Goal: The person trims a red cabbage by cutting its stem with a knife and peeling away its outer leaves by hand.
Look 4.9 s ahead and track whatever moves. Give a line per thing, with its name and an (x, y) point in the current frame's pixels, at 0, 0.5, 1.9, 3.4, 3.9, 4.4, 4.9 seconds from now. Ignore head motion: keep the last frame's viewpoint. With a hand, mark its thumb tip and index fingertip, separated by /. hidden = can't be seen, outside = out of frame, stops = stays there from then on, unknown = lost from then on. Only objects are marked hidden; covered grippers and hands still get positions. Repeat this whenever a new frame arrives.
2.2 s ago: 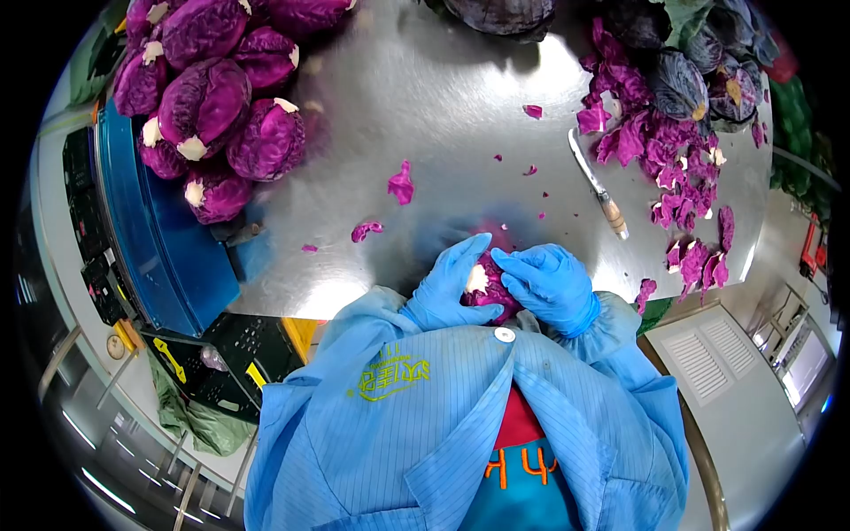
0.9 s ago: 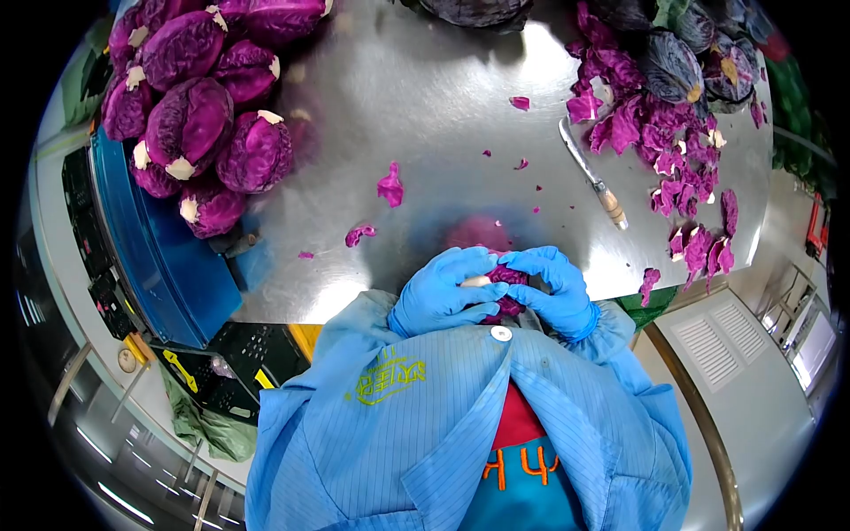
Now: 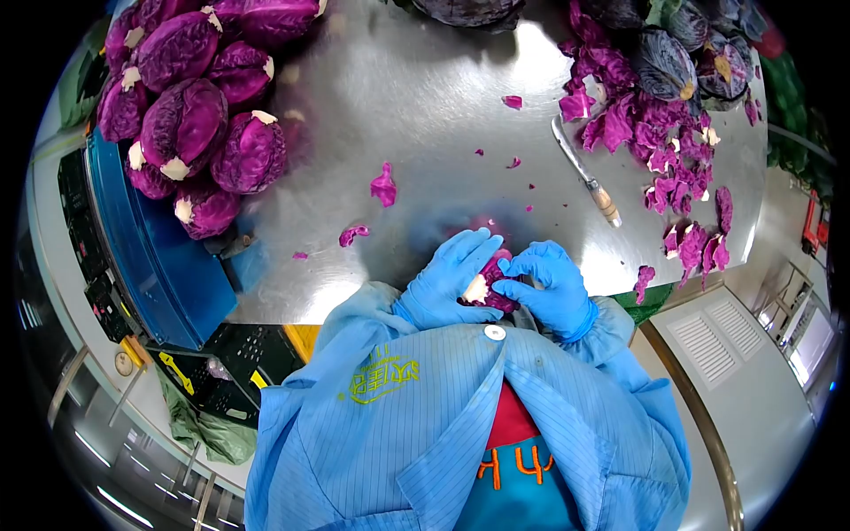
peeled red cabbage: (489, 283) (489, 279) (485, 302) (486, 288) (489, 284) (480, 282) (405, 223)
left hand: (491, 315)/(497, 242) (491, 311)/(497, 238) (492, 278)/(505, 263) (469, 300)/(475, 276) (483, 320)/(477, 246) (483, 310)/(457, 241) (342, 218)/(429, 186)
right hand: (501, 292)/(507, 272) (489, 287)/(510, 256) (501, 292)/(502, 268) (492, 311)/(503, 279) (502, 292)/(513, 280) (504, 282)/(509, 277) (595, 206)/(609, 181)

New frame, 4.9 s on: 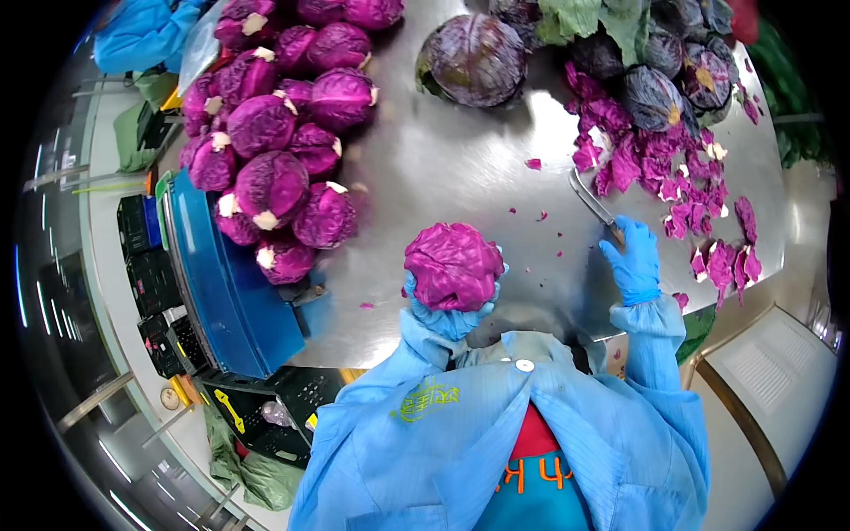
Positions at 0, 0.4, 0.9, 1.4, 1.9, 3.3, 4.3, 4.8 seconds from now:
peeled red cabbage: (453, 267) (411, 274) (383, 291) (556, 272) (551, 266) stops
wooden-handled knife: (600, 214) (615, 212) (510, 212) (634, 256) (584, 285) (584, 261) (648, 253) (566, 275)
left hand: (404, 263)/(470, 238) (364, 299)/(415, 249) (358, 311)/(371, 272) (558, 311)/(535, 229) (565, 300)/(527, 226) (570, 288)/(532, 229) (568, 294)/(524, 227) (567, 295)/(523, 226)
right hand: (614, 241)/(621, 216) (605, 245)/(606, 237) (491, 225)/(482, 192) (627, 272)/(620, 274) (587, 303)/(591, 304) (576, 268)/(578, 268) (649, 239)/(628, 256) (569, 289)/(578, 297)

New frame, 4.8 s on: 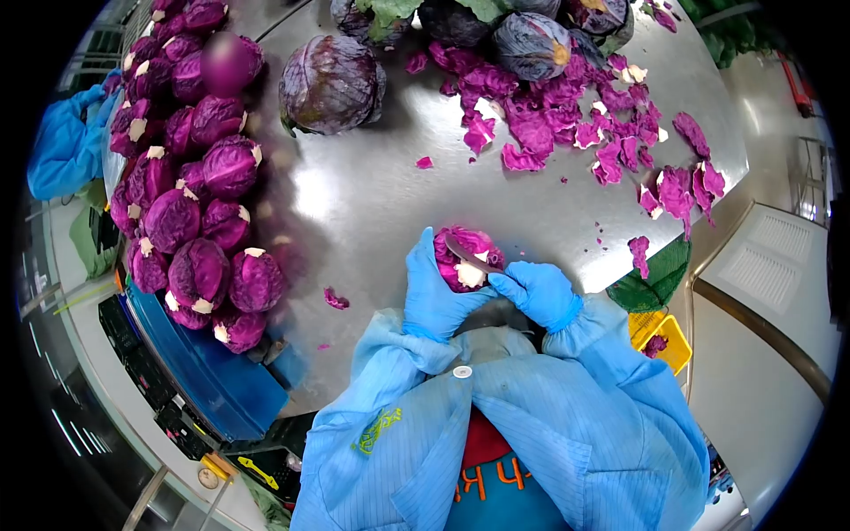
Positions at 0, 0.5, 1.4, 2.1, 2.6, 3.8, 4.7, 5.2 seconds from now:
peeled red cabbage: (466, 259) (464, 256) (465, 255) (469, 257) (463, 259) (450, 265) (431, 248) (421, 248)
wooden-handled knife: (487, 268) (481, 260) (476, 252) (498, 236) (493, 234) (480, 235) (459, 250) (449, 218)
left hand: (494, 289)/(428, 232) (494, 289)/(426, 234) (496, 286)/(428, 230) (504, 280)/(431, 237) (494, 287)/(426, 235) (474, 298)/(444, 222) (445, 285)/(404, 204) (427, 287)/(401, 203)
right hand: (491, 284)/(509, 286) (488, 273)/(506, 276) (484, 269)/(504, 274) (495, 258)/(505, 272) (484, 264)/(491, 234) (464, 267)/(465, 247) (459, 269)/(450, 249) (427, 249)/(428, 238)

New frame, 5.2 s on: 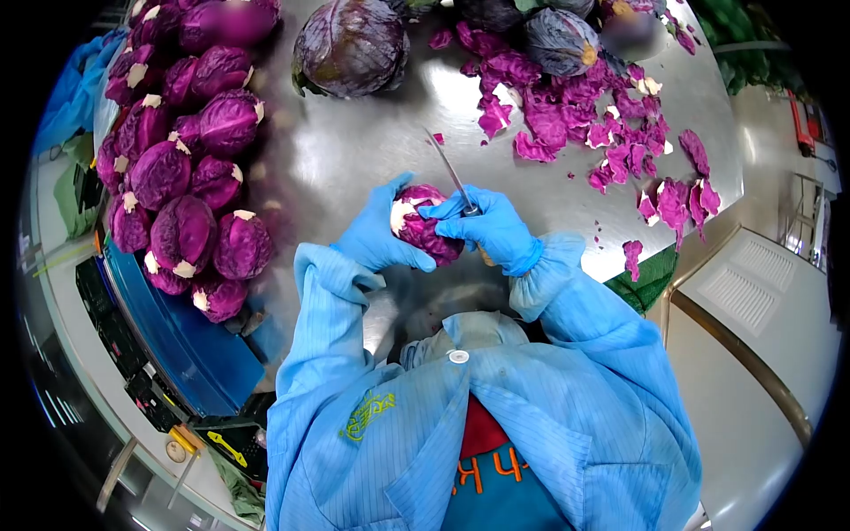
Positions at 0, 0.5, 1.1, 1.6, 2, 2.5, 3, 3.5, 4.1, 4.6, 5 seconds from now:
peeled red cabbage: (426, 224) (438, 235) (447, 244) (439, 250) (438, 248) (445, 250) (428, 253) (435, 250) (422, 240) (407, 247) (364, 256)
wooden-handled knife: (464, 196) (480, 197) (477, 221) (482, 220) (487, 219) (489, 241) (557, 227) (472, 270) (496, 262) (503, 211) (552, 171)
torn purple cabbage leaf: hidden hidden hidden hidden hidden hidden (461, 220) (460, 223) (438, 211) (420, 217) (522, 191)
left hand: (431, 266)/(409, 176) (461, 284)/(422, 195) (468, 280)/(446, 210) (463, 283)/(418, 218) (463, 283)/(426, 214) (468, 286)/(434, 217) (455, 287)/(397, 229) (454, 261)/(416, 222) (453, 272)/(390, 217) (427, 280)/(375, 224) (323, 290)/(356, 233)
right hand: (438, 226)/(438, 215) (458, 218)/(458, 205) (469, 248)/(481, 237) (581, 191)/(581, 178) (463, 240)/(462, 231) (466, 248)/(466, 227) (530, 218)/(529, 198) (473, 264)/(460, 248) (486, 252)/(486, 244) (469, 222)/(486, 174) (535, 187)/(540, 192)

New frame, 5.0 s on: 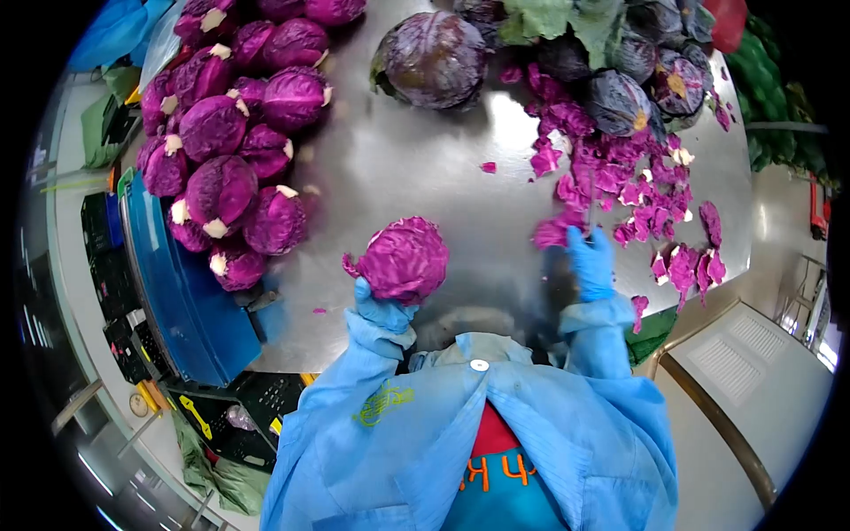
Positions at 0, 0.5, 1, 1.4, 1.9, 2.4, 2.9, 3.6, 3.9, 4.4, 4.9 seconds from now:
peeled red cabbage: (404, 260) (414, 263) (427, 247) (442, 249) (456, 256) (458, 253) (470, 268) (462, 268) (461, 265) (469, 267) (493, 248)
wooden-handled knife: (587, 219) (610, 222) stops
torn purple cabbage leaf: (556, 231) (588, 231) (588, 231) (588, 231) (588, 231) hidden hidden hidden hidden hidden hidden
torn purple cabbage leaf: hidden hidden (474, 275) (497, 262) (500, 257) (573, 269) (580, 248) stops
left hand: (361, 283)/(397, 237) (362, 284)/(417, 225) (405, 281)/(417, 223) (451, 295)/(437, 217) (473, 297)/(459, 225) (467, 283)/(452, 223) (485, 298)/(463, 239) (483, 293)/(462, 243) (484, 289)/(468, 248) (475, 317)/(445, 216) (462, 276)/(436, 214)
right hand: (568, 230)/(571, 236) (496, 251)/(495, 217) (449, 294)/(461, 249) (461, 274)/(460, 243) (488, 291)/(484, 260) (585, 256)/(586, 222) (502, 283)/(502, 260) (486, 281)/(487, 252) (485, 274)/(479, 256) (534, 223)/(512, 209) (516, 285)/(516, 196)

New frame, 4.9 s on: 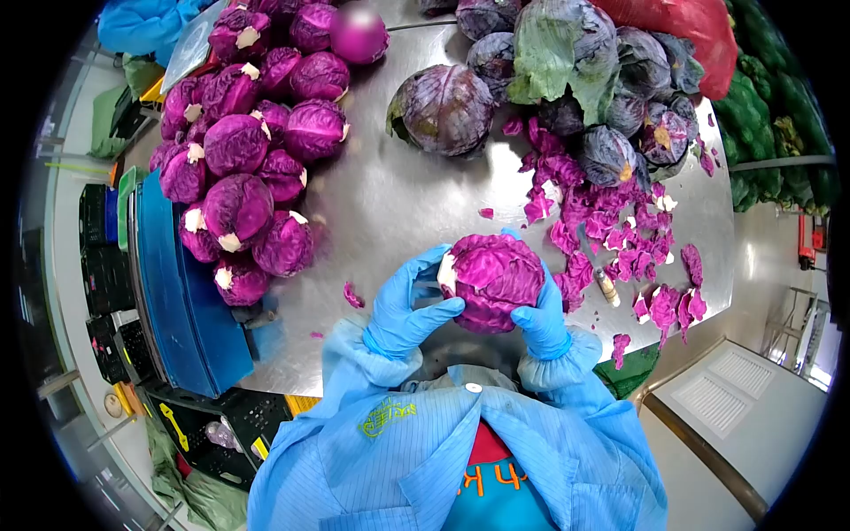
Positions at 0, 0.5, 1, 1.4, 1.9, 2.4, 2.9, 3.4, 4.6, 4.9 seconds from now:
peeled red cabbage: (490, 283) (492, 290) (494, 285) (473, 277) (467, 289) (472, 299) (479, 314) (484, 317) (473, 308) (467, 299)
left hand: (462, 306)/(441, 251) (454, 302)/(447, 259) (451, 271)/(446, 247) (500, 315)/(448, 251) (497, 322)/(450, 264) (496, 335)/(451, 274) (495, 340)/(472, 284) (490, 344)/(474, 285) (477, 319)/(474, 269) (445, 314)/(470, 267)
right hand: (510, 314)/(512, 239) (498, 328)/(515, 249) (528, 317)/(515, 255) (493, 299)/(518, 243) (490, 296)/(489, 252) (494, 299)/(497, 264) (502, 305)/(503, 278) (507, 287)/(512, 288) (495, 313)/(492, 265) (556, 273)/(534, 249)

